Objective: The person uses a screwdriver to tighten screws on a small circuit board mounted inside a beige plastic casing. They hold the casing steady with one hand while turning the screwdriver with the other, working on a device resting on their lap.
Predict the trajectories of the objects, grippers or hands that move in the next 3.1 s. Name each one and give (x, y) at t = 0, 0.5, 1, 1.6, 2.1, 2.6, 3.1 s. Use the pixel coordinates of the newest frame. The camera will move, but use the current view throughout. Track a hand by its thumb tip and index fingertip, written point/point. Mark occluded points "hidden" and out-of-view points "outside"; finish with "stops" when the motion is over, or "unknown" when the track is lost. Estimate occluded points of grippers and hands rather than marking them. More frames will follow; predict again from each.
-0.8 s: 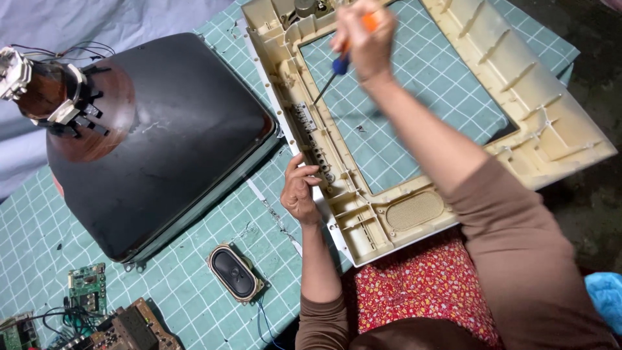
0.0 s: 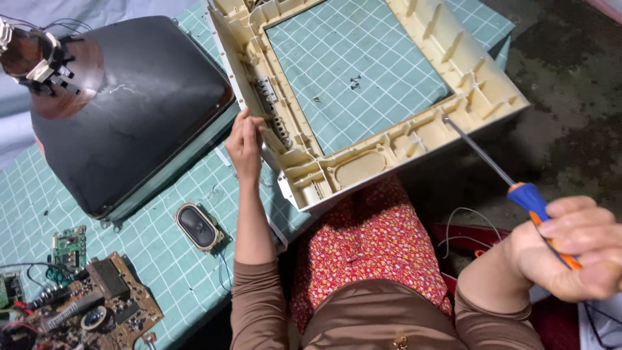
blue and orange screwdriver: (525, 195) (586, 244) (600, 254) (586, 249) (496, 165) (469, 160) (473, 168)
beige plastic TV casing: (358, 83) (353, 87) (344, 86) (348, 78) (351, 63) (355, 55) (357, 59)
left hand: (248, 121)/(263, 123) (267, 123)/(264, 128) (259, 120)/(256, 125) (262, 118)/(261, 118) (259, 133)/(266, 116) (264, 135)/(273, 118) (276, 144)/(283, 124)
right hand: (614, 274)/(580, 258) outside outside outside (525, 173)/(532, 168) (396, 163)/(385, 145) (402, 164)/(408, 153)

